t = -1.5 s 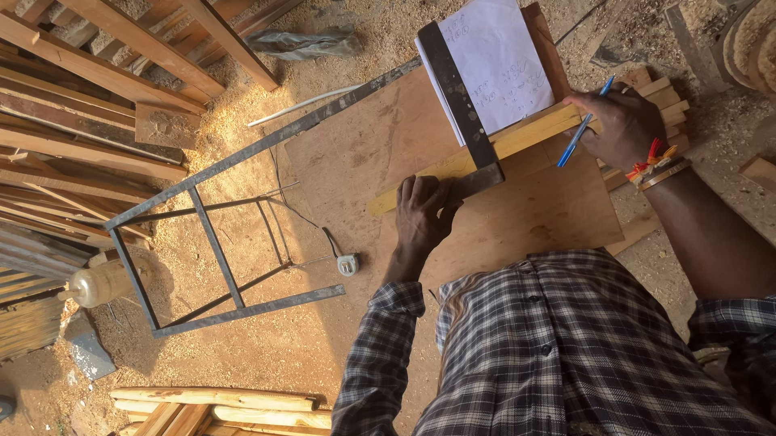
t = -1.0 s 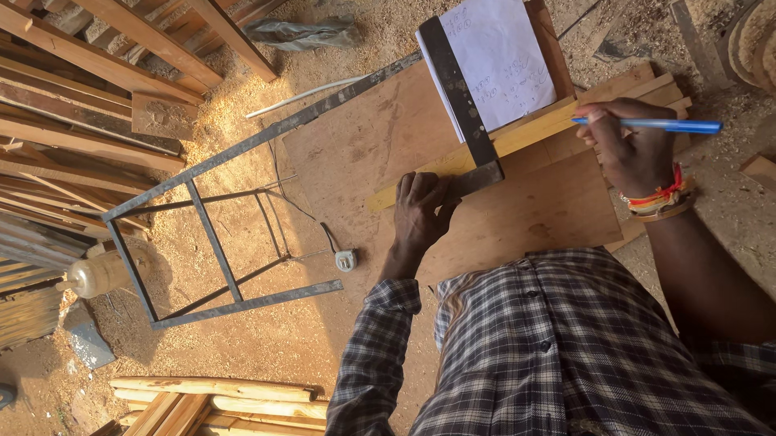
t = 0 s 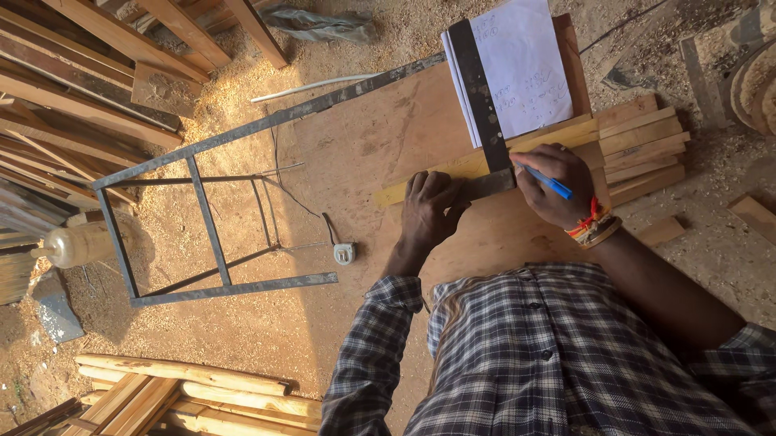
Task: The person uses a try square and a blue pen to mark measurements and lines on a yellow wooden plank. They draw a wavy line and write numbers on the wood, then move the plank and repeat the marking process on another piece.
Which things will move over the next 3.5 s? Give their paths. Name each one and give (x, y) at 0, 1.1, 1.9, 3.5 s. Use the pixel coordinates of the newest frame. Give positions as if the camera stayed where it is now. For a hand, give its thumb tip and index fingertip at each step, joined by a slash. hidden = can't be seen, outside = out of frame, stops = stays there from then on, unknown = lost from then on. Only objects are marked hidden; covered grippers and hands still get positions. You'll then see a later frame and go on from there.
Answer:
black metal try square: (484, 115) (532, 100) (532, 104) (488, 128)
blue pen: (543, 179) (633, 179) (601, 155) hidden
left hand: (469, 204)/(462, 182) (512, 193)/(506, 170) (511, 192)/(506, 172) (482, 205)/(476, 180)
right hand: (521, 167)/(516, 157) (604, 164)/(603, 154) (581, 143)/(578, 132) outside

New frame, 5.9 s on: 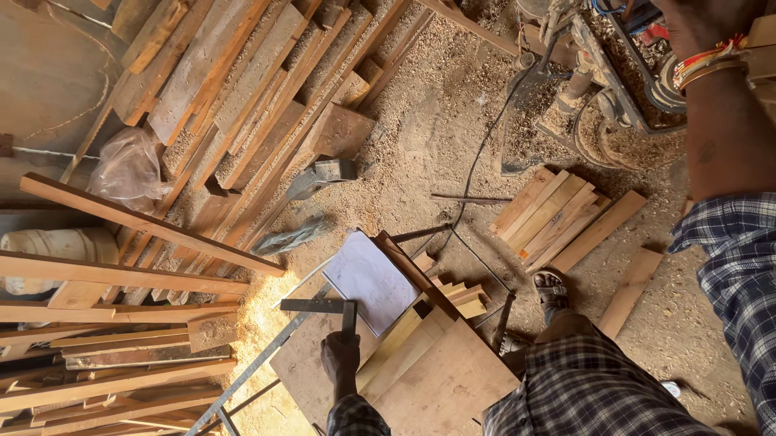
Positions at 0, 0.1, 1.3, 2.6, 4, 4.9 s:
blue pen: hidden hidden (728, 14) (631, 383) outside outside
black smartphone: hidden hidden outside (495, 418) outside hidden
left hand: (359, 338)/(346, 337) (363, 338)/(350, 337) (379, 326)/(362, 313) (442, 424)/(522, 397) (489, 359)/(493, 345) unknown

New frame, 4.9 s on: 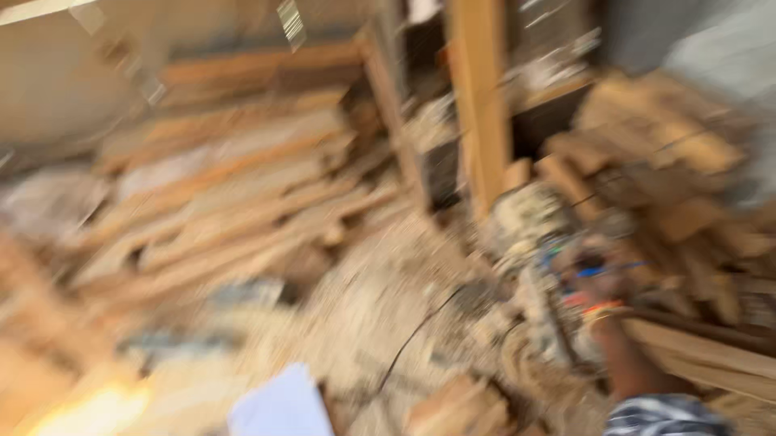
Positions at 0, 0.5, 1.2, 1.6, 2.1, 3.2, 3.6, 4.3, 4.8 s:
blue pen: (604, 269) (512, 347) outside outside outside outside outside outside outside

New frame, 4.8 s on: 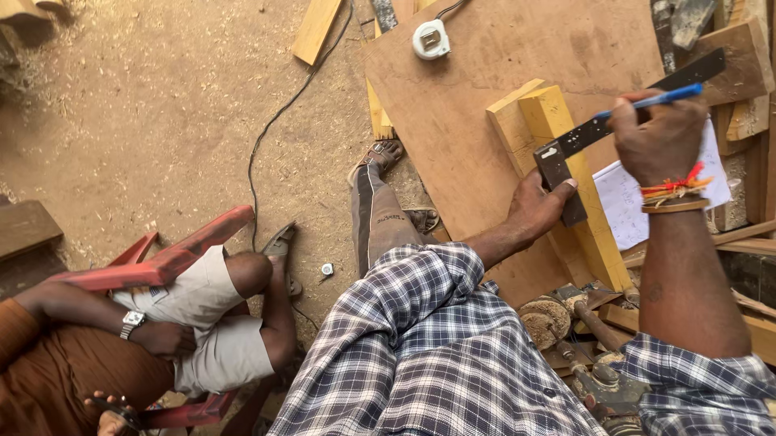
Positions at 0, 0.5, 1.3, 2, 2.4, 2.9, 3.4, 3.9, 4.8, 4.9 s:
black metal try square: (600, 126) (595, 124) (577, 329) (554, 361) (563, 361) (561, 363) (554, 365) (549, 361) stops
blue pen: (650, 101) (600, 107) (578, 335) (547, 358) (557, 359) (555, 359) (548, 362) (541, 358) stops
yellow wooden plank: (582, 184) (582, 184) (589, 202) (600, 209) (664, 175) (576, 175) (566, 180) (578, 200) (575, 172) (576, 172)
left hand: (572, 182)/(565, 176) (570, 184)/(561, 176) (586, 215)/(607, 192) (566, 214)/(623, 184) (650, 201)/(665, 172) (570, 146)/(560, 152) (548, 197)/(592, 171) (567, 206)/(609, 216) (558, 198)/(605, 174) (552, 198)/(608, 172)
right hand: (616, 103)/(611, 109) (586, 109)/(591, 129) (558, 322)/(576, 323) (528, 341)/(544, 349) (538, 342)/(554, 349) (536, 343)/(554, 350) (529, 343)/(548, 351) (525, 340)/(541, 349) stops

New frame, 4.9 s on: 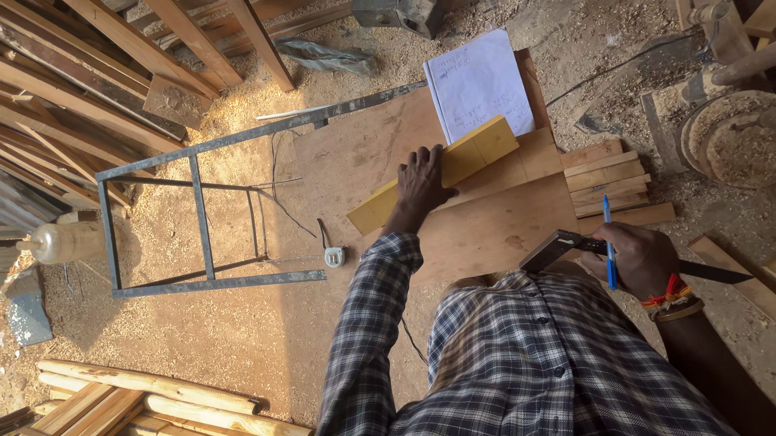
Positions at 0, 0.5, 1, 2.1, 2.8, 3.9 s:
black metal try square: (597, 247) (595, 245) (584, 236) (466, 225) (463, 202) (465, 204)
blue pen: (609, 242) (608, 240) (595, 230) (519, 193) (507, 172) (508, 173)
yellow wooden plank: (434, 174) (419, 150) (442, 188) (444, 187) (459, 183) (458, 183)
left hand: (453, 193)/(439, 150) (423, 157)/(412, 129) (389, 204)/(391, 194) (432, 209)/(424, 223) (444, 164)/(432, 166) (446, 163)/(435, 165)
right hand: (581, 254)/(598, 240) (579, 254)/(597, 240) (571, 249)/(586, 233) (493, 203)/(504, 189) (496, 183)/(500, 170) (494, 186)/(500, 170)

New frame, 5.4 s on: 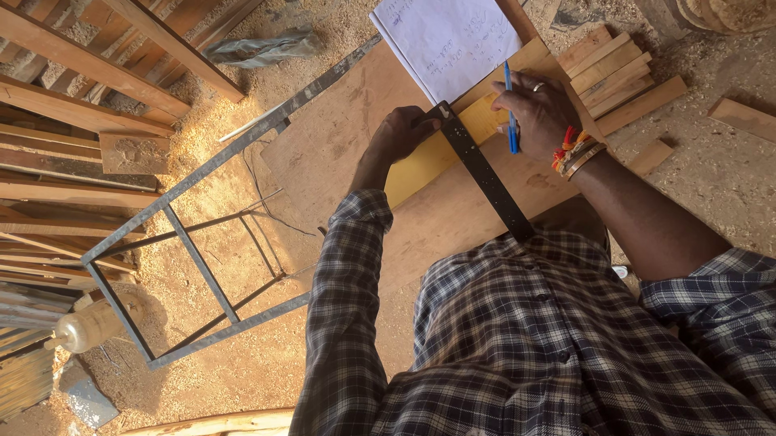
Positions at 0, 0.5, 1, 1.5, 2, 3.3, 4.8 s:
black metal try square: (473, 157) (473, 155) (474, 157) (474, 158) (473, 162) (385, 151) (384, 161)
blue pen: (509, 108) (485, 113) (491, 122) (514, 152) (499, 144) (467, 165) (464, 156)
left hand: (439, 124)/(425, 128) (438, 123)/(423, 125) (440, 124)/(424, 126) (438, 124)/(423, 127) (439, 125)/(427, 125) (429, 180)/(429, 174) (423, 181)/(421, 176)
right hand: (498, 125)/(498, 104) (471, 117)/(467, 107) (480, 133)/(484, 134) (489, 150)/(494, 154) (479, 141)/(479, 141) (480, 183)/(448, 176) (470, 176)/(453, 169)

